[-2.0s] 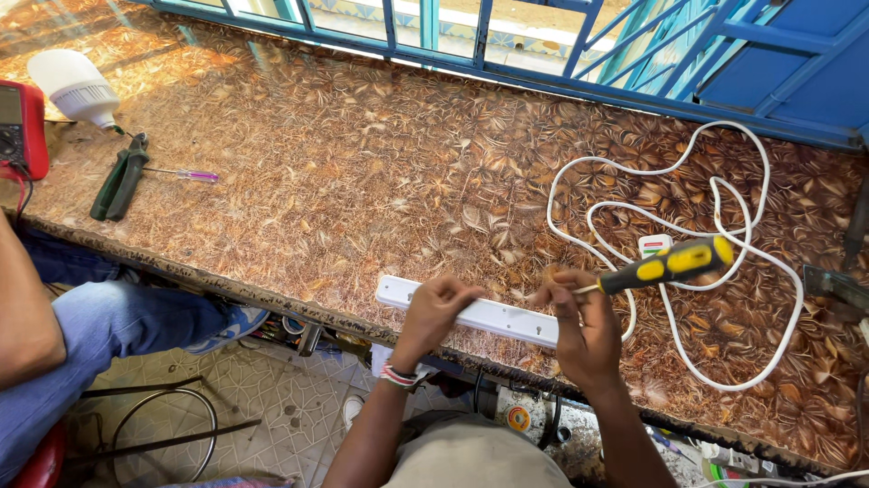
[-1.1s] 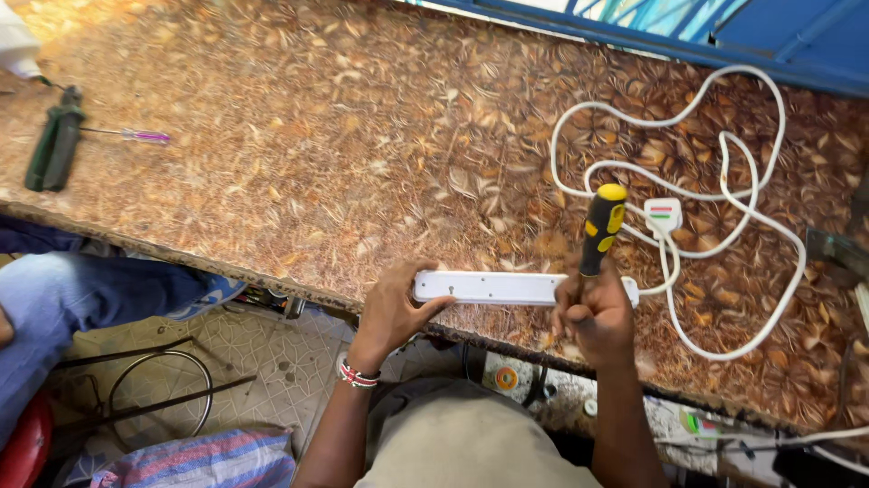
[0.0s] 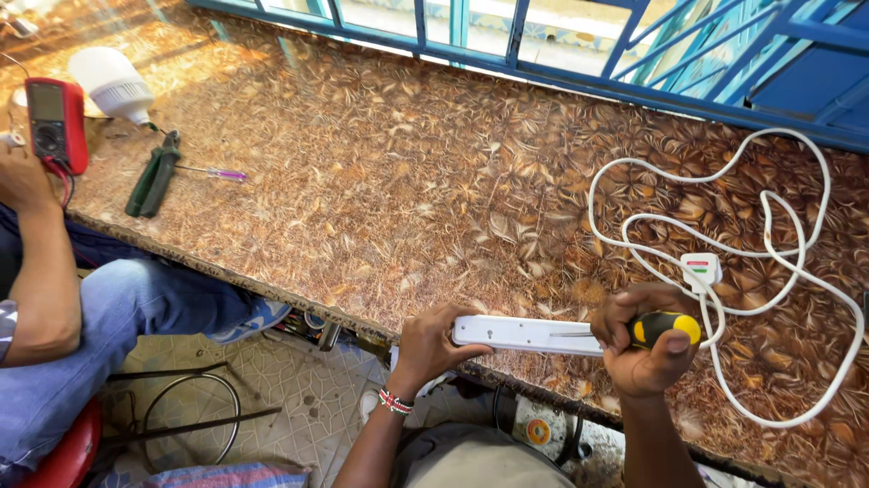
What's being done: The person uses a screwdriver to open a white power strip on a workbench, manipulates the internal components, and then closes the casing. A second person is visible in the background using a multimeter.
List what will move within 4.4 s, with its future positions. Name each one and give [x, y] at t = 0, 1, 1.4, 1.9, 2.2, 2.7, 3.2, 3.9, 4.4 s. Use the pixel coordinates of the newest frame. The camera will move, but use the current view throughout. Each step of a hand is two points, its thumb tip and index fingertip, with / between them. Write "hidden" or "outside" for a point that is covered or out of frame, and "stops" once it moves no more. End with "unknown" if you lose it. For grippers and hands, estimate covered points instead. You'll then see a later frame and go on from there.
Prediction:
white power strip: [557, 336] [564, 359] [566, 339] [563, 335] [555, 332] [557, 334] [571, 336] stops
black and yellow screwdriver: [646, 329] [632, 374] [643, 373] [647, 342] [618, 328] [626, 329] [633, 326] [668, 328] [600, 308]
left hand: [491, 351]/[474, 313] [421, 17]/[369, 78] [488, 356]/[482, 301] [489, 348]/[479, 310] stops
right hand: [680, 339]/[623, 305] [639, 382]/[599, 343] [672, 393]/[614, 345] [686, 354]/[621, 320] [654, 335]/[592, 306] [665, 333]/[603, 306] [669, 326]/[607, 301] [699, 327]/[636, 305] [593, 288]/[576, 285]

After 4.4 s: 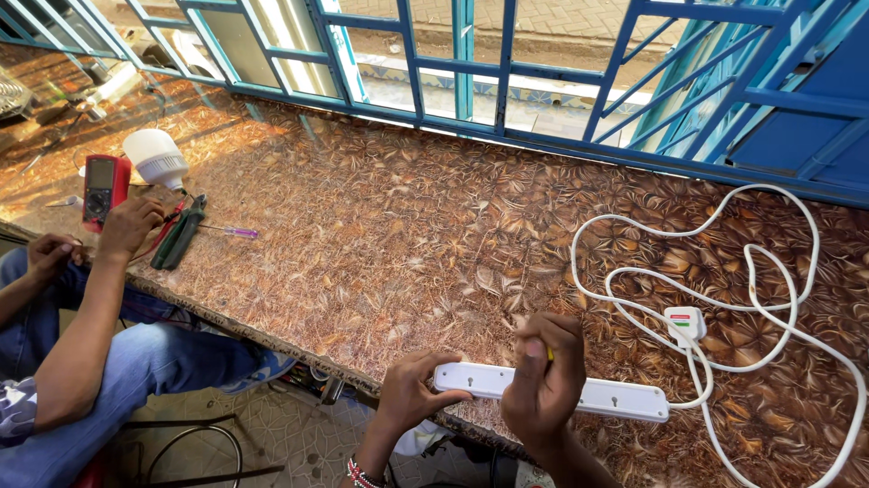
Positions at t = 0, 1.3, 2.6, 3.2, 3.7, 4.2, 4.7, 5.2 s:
black and yellow screwdriver: [540, 359] [525, 367] [540, 367] [535, 361] [537, 372] [575, 365] [583, 381] [582, 376]
left hand: [469, 397]/[457, 357] [507, 391]/[516, 391] [515, 398]/[503, 388] [507, 404]/[497, 388] [506, 404]/[504, 376] [508, 401]/[503, 392] [414, 344]/[414, 361] [412, 363]/[417, 386]
right hand: [533, 340]/[520, 337] [539, 372]/[527, 335] [509, 394]/[511, 378] [502, 393]/[505, 378] [500, 392]/[505, 379] [521, 382]/[514, 369] [523, 373]/[522, 367] [524, 366]/[519, 366]

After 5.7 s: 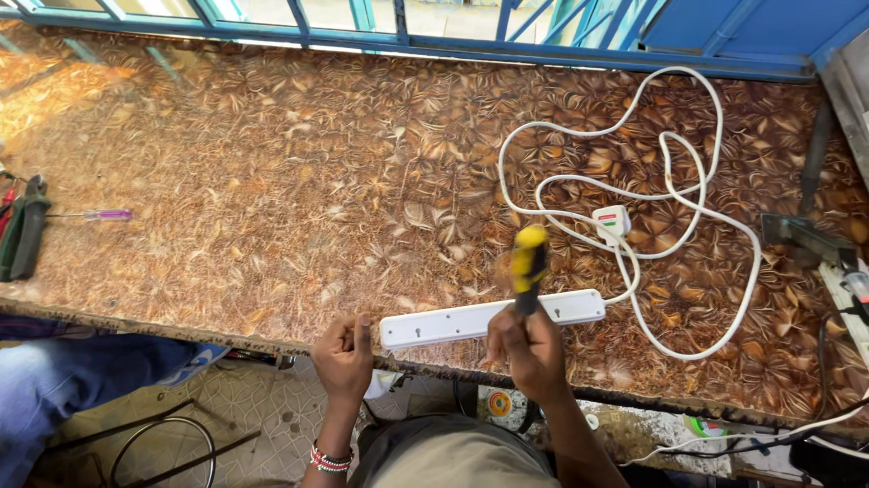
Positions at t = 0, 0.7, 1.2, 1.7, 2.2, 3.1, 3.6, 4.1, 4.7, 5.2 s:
black and yellow screwdriver: [527, 275] [563, 291] [492, 290] [442, 296] [433, 291] [434, 303] [460, 297] [469, 319] [462, 280] [480, 271]
left hand: [363, 318]/[369, 328] [422, 351]/[399, 311] [416, 354]/[397, 314] [416, 355]/[397, 313] [413, 355]/[395, 314] [444, 312]/[461, 310] [449, 322]/[457, 312] [452, 327]/[463, 315] [452, 313]/[446, 310] [397, 355]/[377, 317]
right hand: [500, 322]/[492, 287] [566, 303]/[551, 267] [530, 284]/[469, 280] [436, 288]/[408, 280] [463, 274]/[435, 265] [465, 266]/[421, 286] [494, 257]/[437, 295] [513, 268]/[449, 293] [437, 318]/[457, 310] [443, 307]/[445, 311]

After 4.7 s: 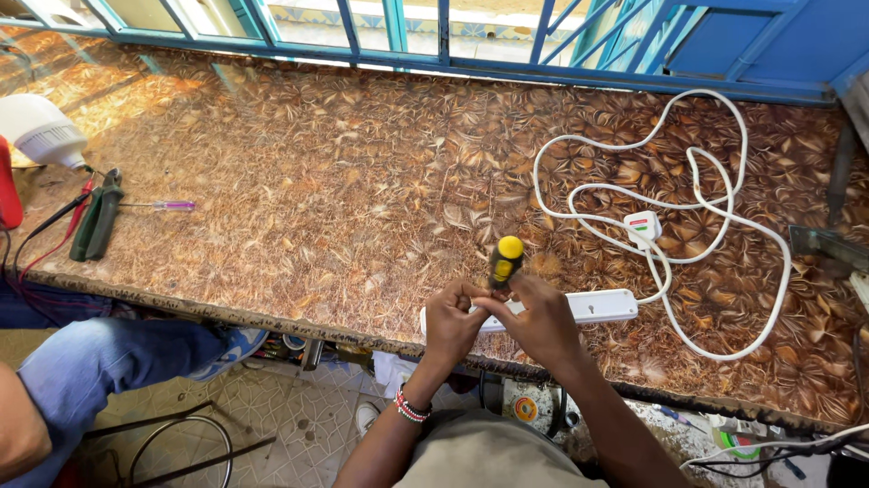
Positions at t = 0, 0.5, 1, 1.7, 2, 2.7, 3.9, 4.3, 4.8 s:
white power strip: [530, 313] [526, 311] [535, 313] [552, 308] [550, 310] [544, 309] [550, 311] stops
black and yellow screwdriver: [504, 267] [522, 258] [536, 271] [610, 258] [584, 263] [487, 282] [454, 280] [457, 278] [467, 276]
left hand: [491, 300]/[486, 298] [440, 336]/[421, 302] [449, 341]/[431, 313] [475, 334]/[464, 310] [457, 321]/[469, 354] [467, 330]/[465, 305] [470, 319]/[465, 312] [482, 334]/[461, 287] [483, 334]/[467, 303]
right hand: [480, 301]/[498, 295] [487, 289]/[487, 295] [499, 298]/[491, 299] [528, 286]/[523, 277] [502, 295]/[500, 284] [464, 313]/[468, 309] [471, 268]/[439, 260] [462, 267]/[444, 263] [473, 267]/[468, 249]

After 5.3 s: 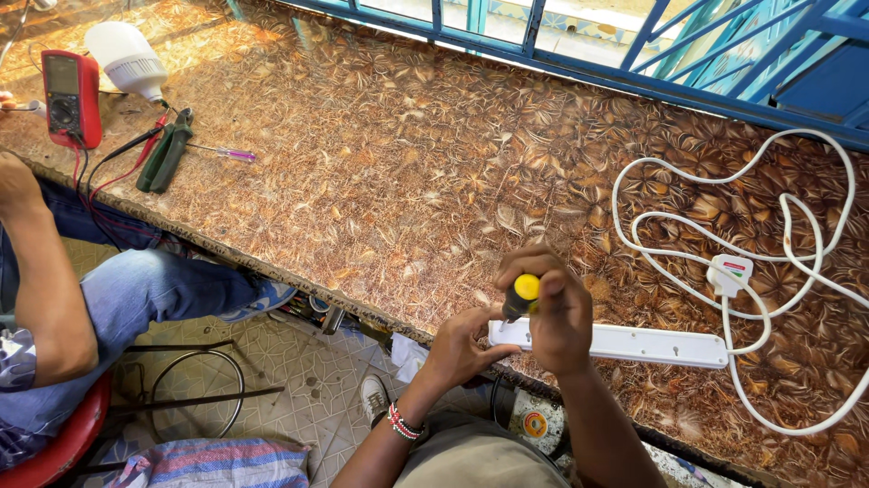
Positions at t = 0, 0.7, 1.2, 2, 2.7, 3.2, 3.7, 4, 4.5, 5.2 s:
black and yellow screwdriver: [519, 298] [533, 297] [530, 307] [530, 316] [619, 319] [734, 329] [796, 372] [790, 383] stops
small metal screws: hidden hidden hidden hidden hidden hidden [455, 324] [529, 331] hidden hidden
left hand: [522, 349]/[508, 319] [502, 332]/[515, 321] [506, 330]/[489, 337] [508, 348]/[499, 322] [502, 339]/[501, 327] [445, 316]/[453, 341] [472, 307]/[479, 313] [562, 317]/[582, 320] [622, 380]/[627, 349] [602, 375]/[622, 350]
right hand: [564, 278]/[505, 281] [568, 291]/[535, 269] [486, 333]/[494, 318] [496, 328]/[518, 339] [535, 325]/[526, 315] [716, 369]/[714, 357] [744, 385]/[786, 384] [604, 349]/[570, 333] [612, 343]/[570, 327] [591, 372]/[582, 349]

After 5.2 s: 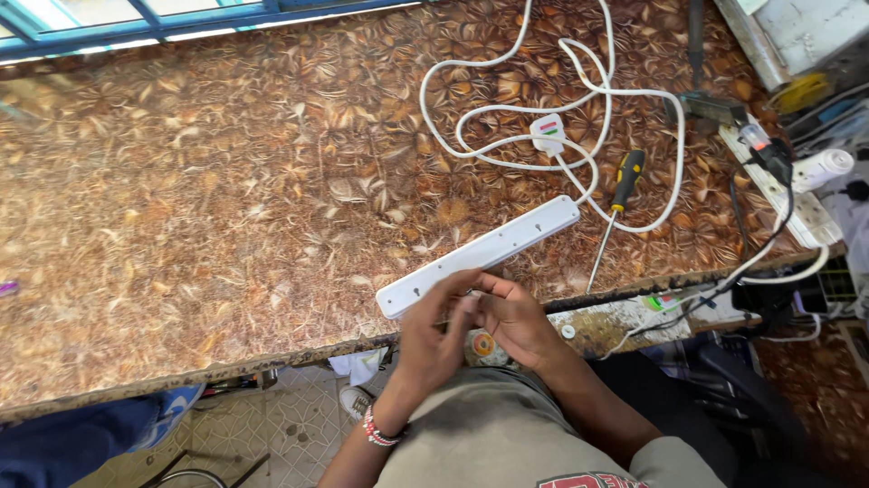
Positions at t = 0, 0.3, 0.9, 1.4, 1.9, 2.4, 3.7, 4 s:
white power strip: [479, 256] [479, 256] [479, 256] [484, 256] [469, 256] [443, 259] [431, 255] [431, 254]
left hand: [468, 300]/[475, 268] [353, 301]/[362, 287] [379, 297]/[378, 289] [421, 317]/[391, 278] [408, 306]/[385, 277] [382, 303]/[354, 271] [366, 295]/[335, 263] [364, 294]/[335, 266]
right hand: [471, 295]/[457, 278] [557, 248]/[545, 228] [650, 118]/[641, 115] [646, 124]/[640, 112] [514, 231]/[507, 199] [467, 258]/[454, 240] [436, 249]/[424, 237] [435, 248]/[424, 242]

